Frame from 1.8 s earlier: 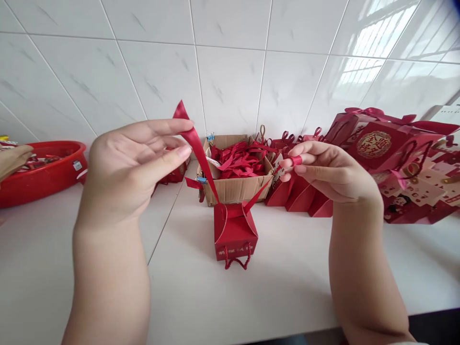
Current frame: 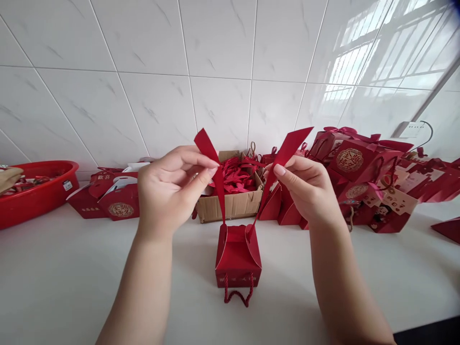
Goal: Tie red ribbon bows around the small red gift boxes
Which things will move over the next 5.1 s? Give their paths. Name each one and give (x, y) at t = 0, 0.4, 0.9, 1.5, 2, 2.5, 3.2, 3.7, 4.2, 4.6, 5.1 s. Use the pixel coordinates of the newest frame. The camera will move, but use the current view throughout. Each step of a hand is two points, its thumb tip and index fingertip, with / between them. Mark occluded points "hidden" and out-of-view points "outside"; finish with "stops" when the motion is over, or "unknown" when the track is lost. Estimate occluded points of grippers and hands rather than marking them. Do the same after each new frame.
small red gift box with rope handle: (238, 258) (238, 257) (238, 259) (243, 255) (242, 247) (241, 249) (238, 251) (238, 250) (239, 248) (239, 248) (239, 254)
red satin ribbon: (219, 187) (229, 188) (225, 189) (219, 186) (233, 184) (241, 177) (236, 181) (239, 183) (234, 182) (235, 181) (241, 196)
left hand: (216, 169)/(217, 164) (233, 170)/(232, 148) (228, 171)/(228, 148) (217, 162)/(208, 156) (234, 171)/(236, 164) (244, 173)/(227, 158) (247, 181)/(240, 181) (236, 182)/(240, 177) unknown
right hand: (277, 170)/(279, 178) (269, 161)/(268, 163) (266, 162)/(267, 167) (283, 155)/(282, 160) (263, 165)/(260, 164) (251, 177)/(247, 184) (248, 174)/(242, 182) (252, 191)/(246, 195) (252, 183)/(241, 181) (250, 179)/(241, 177) (291, 187)/(287, 193)

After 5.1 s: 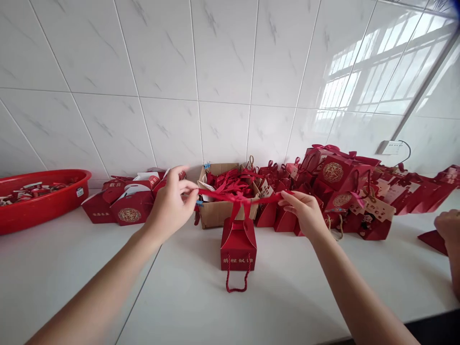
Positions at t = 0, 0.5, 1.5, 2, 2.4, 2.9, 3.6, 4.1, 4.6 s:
red satin ribbon: (241, 199) (239, 233) (238, 228) (240, 230) (242, 231) (241, 232) (233, 231) (239, 234) (239, 235)
left hand: (198, 191)/(191, 170) (169, 234)/(164, 225) (233, 232)/(229, 219) (225, 224)/(221, 227) (233, 232)/(226, 232) (234, 234)/(233, 240) (224, 226)/(217, 237) (230, 232)/(225, 238) (232, 233)/(226, 236)
right hand: (283, 192)/(280, 199) (308, 236)/(312, 247) (242, 240)/(239, 224) (256, 223)/(257, 225) (255, 229)/(263, 240) (253, 234)/(264, 243) (264, 225)/(270, 236) (251, 236)/(263, 248) (258, 232)/(268, 241)

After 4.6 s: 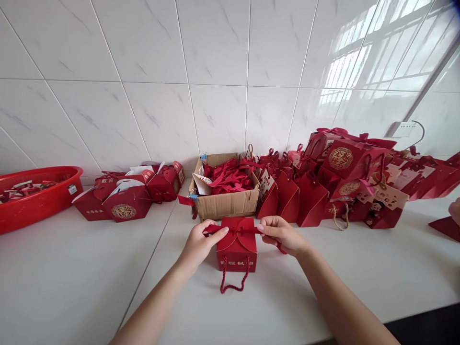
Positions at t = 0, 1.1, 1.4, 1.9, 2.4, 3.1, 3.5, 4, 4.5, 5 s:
small red gift box with rope handle: (236, 246) (249, 253) (251, 253) (251, 252) (250, 255) (248, 258) (249, 261) (249, 261) (249, 258) (247, 261)
red satin ribbon: (237, 230) (259, 225) (256, 226) (252, 226) (246, 229) (236, 231) (236, 232) (237, 225) (246, 222) (238, 231)
left hand: (229, 228)/(223, 231) (237, 233)/(235, 226) (255, 216)/(249, 214) (249, 215)/(242, 212) (235, 229)/(231, 246) (229, 228)/(218, 241) (242, 228)/(237, 246) (252, 202)/(252, 211) (246, 229)/(243, 220) (246, 234)/(242, 233)
right hand: (257, 226)/(269, 235) (269, 223)/(260, 222) (258, 227)/(251, 221) (251, 230)/(251, 233) (254, 232)/(252, 238) (243, 230)/(242, 229) (242, 231)/(239, 228) (243, 238)/(240, 242) (245, 229)/(255, 223) (246, 233)/(244, 230)

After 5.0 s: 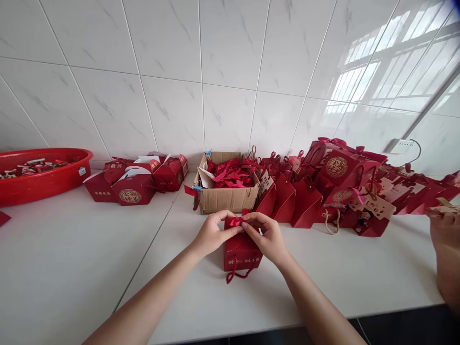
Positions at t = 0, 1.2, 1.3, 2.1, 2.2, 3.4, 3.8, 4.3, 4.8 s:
small red gift box with rope handle: (242, 249) (242, 247) (242, 246) (239, 245) (238, 245) (235, 252) stops
red satin ribbon: (236, 222) (239, 222) (239, 222) (243, 221) (242, 220) (240, 231) (240, 230) (239, 229) (236, 237)
left hand: (243, 226)/(240, 225) (239, 224)/(237, 223) (238, 223)/(238, 222) (239, 226)/(238, 227) (238, 225)/(238, 227) (233, 226)/(237, 234) (232, 227)/(236, 227) (235, 230)/(234, 216) (235, 229)/(235, 217)
right hand: (244, 224)/(242, 222) (245, 227)/(242, 226) (244, 227)/(243, 227) (243, 222)/(238, 230) (242, 222)/(237, 229) (253, 228)/(246, 224) (260, 232)/(257, 236) (247, 225)/(234, 213) (246, 235)/(231, 240)

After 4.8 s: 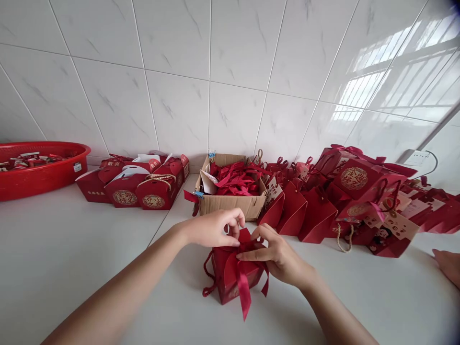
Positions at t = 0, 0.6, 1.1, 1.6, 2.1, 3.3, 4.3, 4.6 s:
small red gift box with rope handle: (237, 270) (237, 268) (238, 269) (238, 271) (239, 268) (240, 270) (241, 279) (241, 280)
left hand: (240, 245)/(241, 231) (233, 251)/(233, 244) (241, 253)/(238, 251) (248, 251)/(245, 250) (239, 248)/(242, 255) (244, 241)/(231, 243) (249, 255)/(240, 253) (247, 256)/(233, 259)
right hand: (252, 252)/(235, 259) (259, 251)/(235, 259) (259, 250)/(236, 259) (256, 250)/(237, 260) (257, 251)/(239, 261) (258, 251)/(237, 259) (251, 243)/(259, 251) (254, 242)/(262, 251)

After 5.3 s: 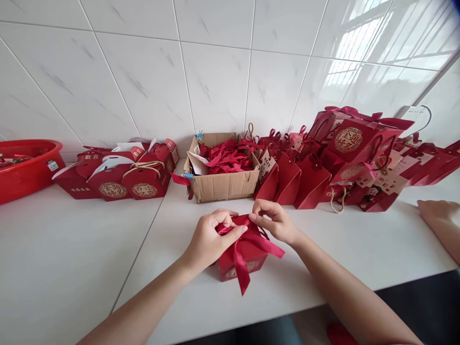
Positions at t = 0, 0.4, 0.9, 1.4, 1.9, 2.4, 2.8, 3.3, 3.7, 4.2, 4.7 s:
red satin ribbon: (241, 236) (242, 233) (237, 235) (229, 238) (234, 231) (240, 232) (241, 231) (237, 234) (228, 237) (226, 235) (236, 231)
left hand: (243, 226)/(222, 234) (244, 228)/(226, 235) (231, 208)/(234, 231) (232, 212)/(233, 226) (235, 220)/(227, 228) (240, 229)/(228, 233) (239, 234)/(216, 233) (231, 215)/(219, 232) (229, 211)/(229, 223) (231, 215)/(216, 226) (235, 219)/(228, 226)
right hand: (250, 216)/(259, 222) (254, 212)/(262, 218) (252, 210)/(252, 212) (235, 235)/(239, 239) (250, 203)/(250, 207) (248, 210)/(261, 223) (251, 208)/(264, 220) (254, 205)/(251, 205) (226, 232)/(231, 233) (229, 235)/(234, 234) (254, 207)/(260, 216)

